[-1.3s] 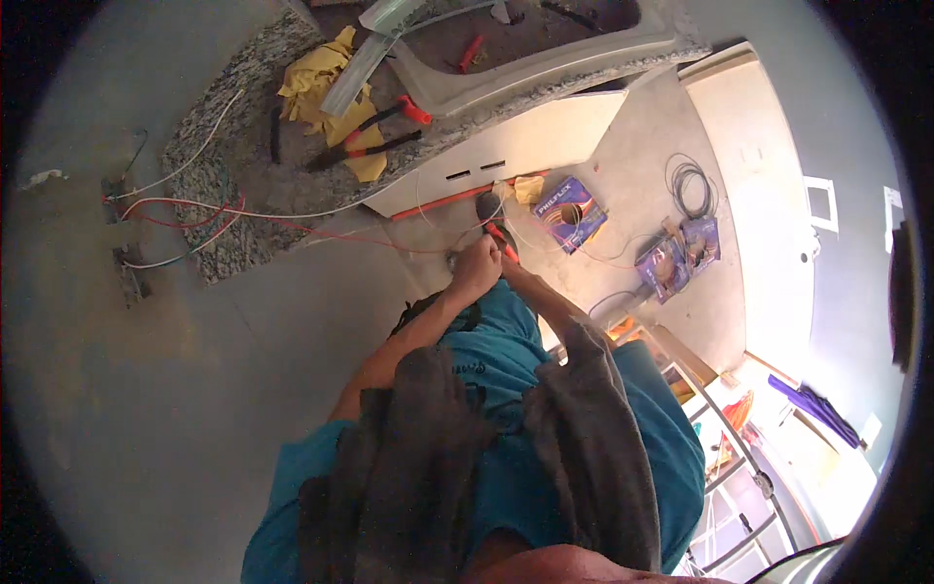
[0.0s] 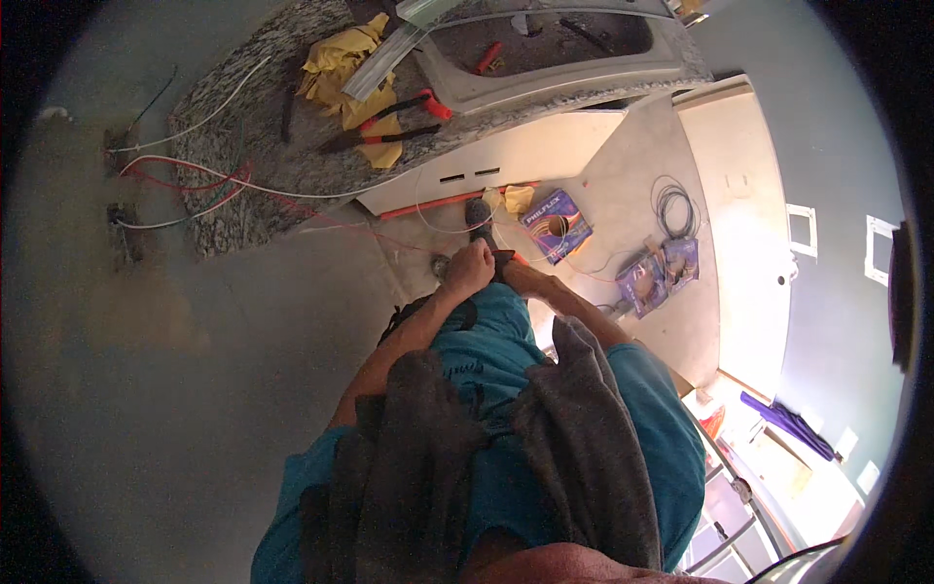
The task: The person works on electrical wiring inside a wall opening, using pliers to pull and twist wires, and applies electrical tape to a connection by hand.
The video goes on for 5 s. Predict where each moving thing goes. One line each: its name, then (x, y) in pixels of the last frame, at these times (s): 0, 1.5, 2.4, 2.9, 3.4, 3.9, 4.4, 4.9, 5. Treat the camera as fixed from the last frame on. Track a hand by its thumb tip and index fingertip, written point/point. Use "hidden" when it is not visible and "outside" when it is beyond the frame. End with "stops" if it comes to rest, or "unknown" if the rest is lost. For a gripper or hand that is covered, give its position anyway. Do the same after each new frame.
black electrical tape roll: hidden (378, 169) (253, 138) (212, 128) (181, 126) (150, 141) (146, 133) stops
left hand: (490, 254)/(486, 252) (362, 176)/(357, 163) (264, 160)/(251, 159) (212, 145)/(198, 143) (154, 163)/(149, 154) (142, 152)/(130, 135) stops
right hand: (496, 281)/(487, 270) (395, 189)/(375, 138) (278, 139)/(250, 121) (237, 133)/(212, 113) (182, 143)/(179, 140) (158, 145)/(161, 142) (152, 138)/(157, 141) stops

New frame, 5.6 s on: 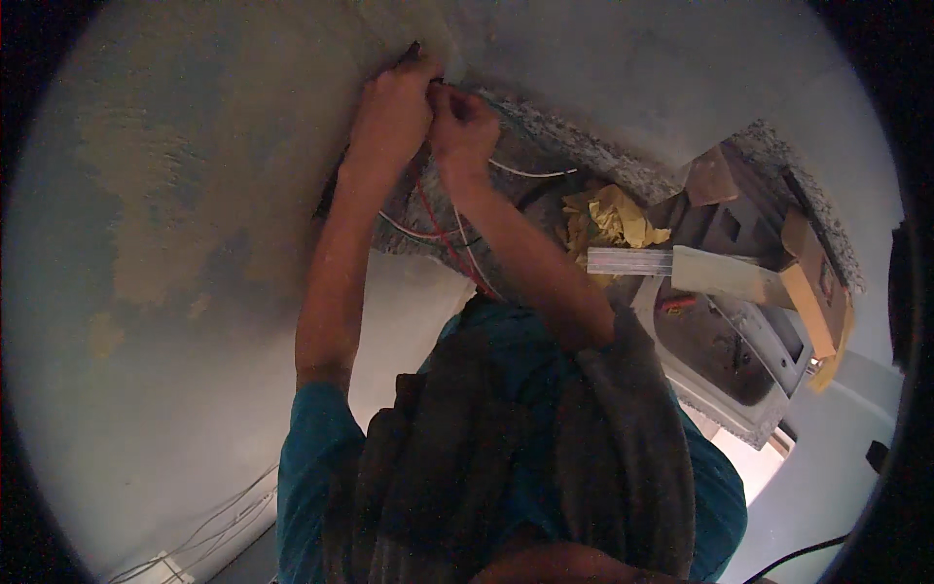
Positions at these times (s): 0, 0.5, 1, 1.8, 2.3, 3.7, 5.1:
black electrical tape roll: (441, 85) (443, 91) (459, 88) (413, 62) hidden (462, 80) (442, 88)
green wire: (506, 114) (496, 126) (506, 123) (477, 76) hidden (515, 102) hidden
left hand: (426, 85)/(437, 68) (430, 88)/(437, 76) (423, 86)/(437, 74) (402, 115)/(394, 76) (444, 83)/(453, 60) (442, 94)/(441, 69) (435, 90)/(422, 59)
right hand: (439, 92)/(441, 94) (445, 100)/(450, 90) (454, 94)/(455, 74) (441, 83)/(426, 62) (452, 165)/(438, 127) (445, 97)/(459, 90) (486, 117)/(475, 108)

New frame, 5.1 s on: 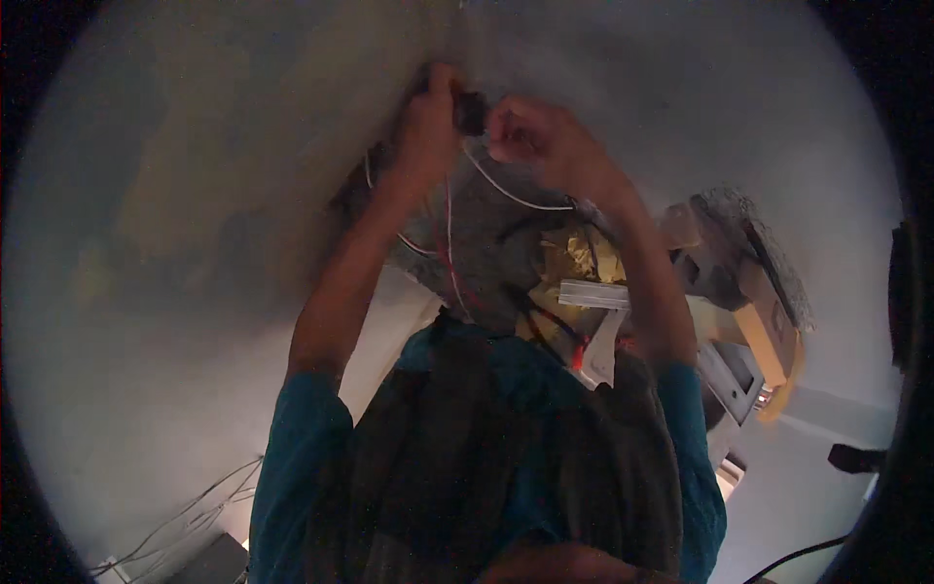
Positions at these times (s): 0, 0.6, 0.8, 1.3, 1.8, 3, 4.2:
black electrical tape roll: (470, 112) (469, 119) (473, 118) (478, 115) (473, 109) (465, 103) (483, 130)
green wire: hidden (519, 163) (527, 145) (537, 145) (538, 156) hidden (528, 133)
left hand: (455, 113)/(452, 81) (470, 106)/(474, 101) (471, 104)/(478, 98) (466, 100)/(478, 92) (472, 103)/(475, 93) (457, 110)/(451, 79) (473, 115)/(478, 103)
right hand: (504, 147)/(497, 136) (451, 166)/(481, 126) (451, 160)/(485, 123) (478, 178)/(507, 141) (473, 121)/(481, 97) (483, 136)/(482, 117) (467, 145)/(492, 119)

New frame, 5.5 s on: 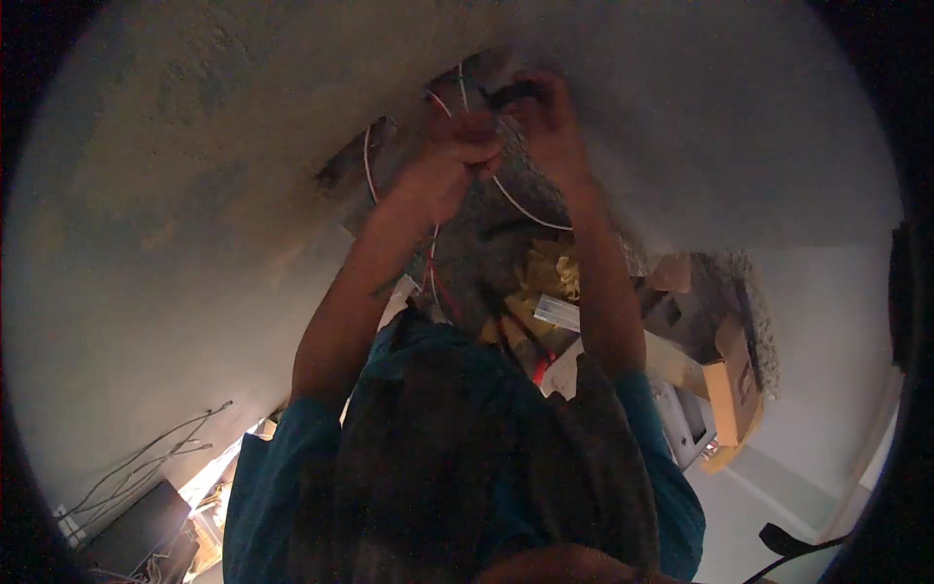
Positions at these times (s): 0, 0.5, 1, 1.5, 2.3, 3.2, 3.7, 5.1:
black electrical tape roll: (512, 95) (523, 91) (515, 80) (483, 109) (505, 98) (521, 93) (457, 88) (512, 102)
left hand: (500, 135)/(496, 125) (505, 122)/(506, 127) (522, 130)/(513, 125) (524, 134)/(526, 113) (498, 141)/(506, 120) (494, 126)/(493, 127) (526, 137)/(516, 128) (499, 129)/(490, 124)
right hand: (521, 103)/(522, 79) (529, 114)/(520, 95) (517, 91)/(519, 78) (494, 123)/(498, 84) (505, 120)/(515, 91) (522, 127)/(518, 116) (477, 100)/(484, 80) (506, 124)/(499, 124)

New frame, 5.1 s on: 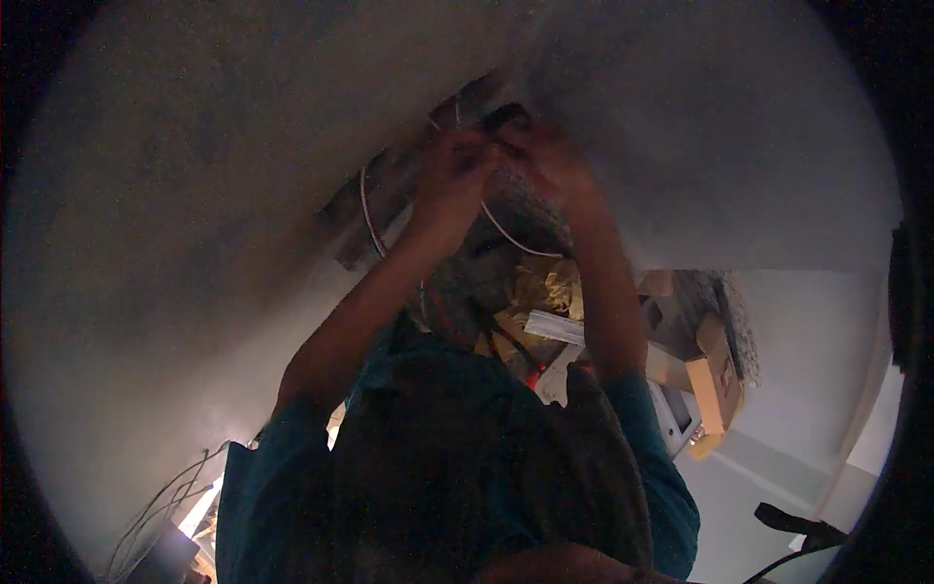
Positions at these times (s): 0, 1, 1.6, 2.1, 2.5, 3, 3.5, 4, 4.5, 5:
black electrical tape roll: (505, 117) (466, 127) (487, 129) (503, 119) (516, 116) (457, 133) (487, 133) (488, 129) (514, 138) (459, 138)
left hand: (496, 149)/(484, 142) (524, 176)/(510, 156) (519, 158)/(481, 125) (488, 146)/(475, 135) (476, 146)/(467, 135) (530, 177)/(514, 147) (504, 165)/(469, 121) (483, 150)/(465, 127) (467, 159)/(464, 144) (522, 190)/(493, 156)
right hand: (499, 140)/(490, 139) (478, 134)/(482, 97) (498, 161)/(487, 135) (498, 134)/(485, 126) (519, 137)/(509, 126) (478, 136)/(481, 108) (501, 153)/(496, 133) (472, 148)/(468, 130) (509, 147)/(500, 124) (476, 154)/(475, 119)

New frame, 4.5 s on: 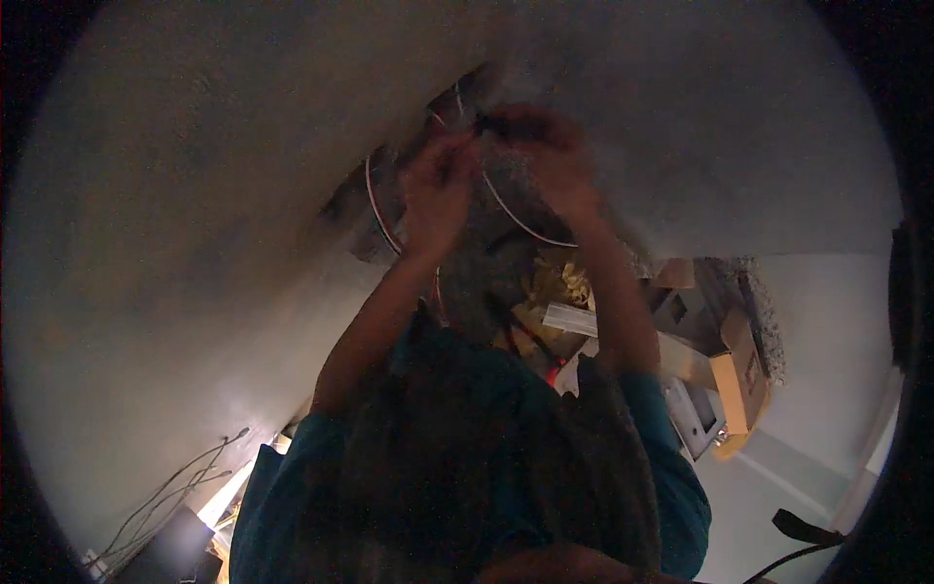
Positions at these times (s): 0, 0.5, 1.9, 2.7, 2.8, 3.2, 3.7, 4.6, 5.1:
black electrical tape roll: (518, 127) (459, 129) (503, 124) (458, 139) (458, 140) (470, 134) (497, 132) (517, 134) (470, 131)
left hand: (472, 151)/(469, 137) (528, 179)/(498, 146) (474, 148)/(473, 140) (520, 175)/(488, 152) (524, 182)/(484, 150) (498, 161)/(478, 131) (473, 150)/(466, 136) (491, 152)/(480, 134) (525, 180)/(490, 141)
right hand: (513, 137)/(503, 115) (477, 145)/(475, 110) (494, 141)/(485, 124) (481, 149)/(480, 123) (481, 152)/(479, 122) (503, 151)/(500, 121) (493, 141)/(492, 120) (505, 147)/(502, 119) (470, 148)/(471, 103)

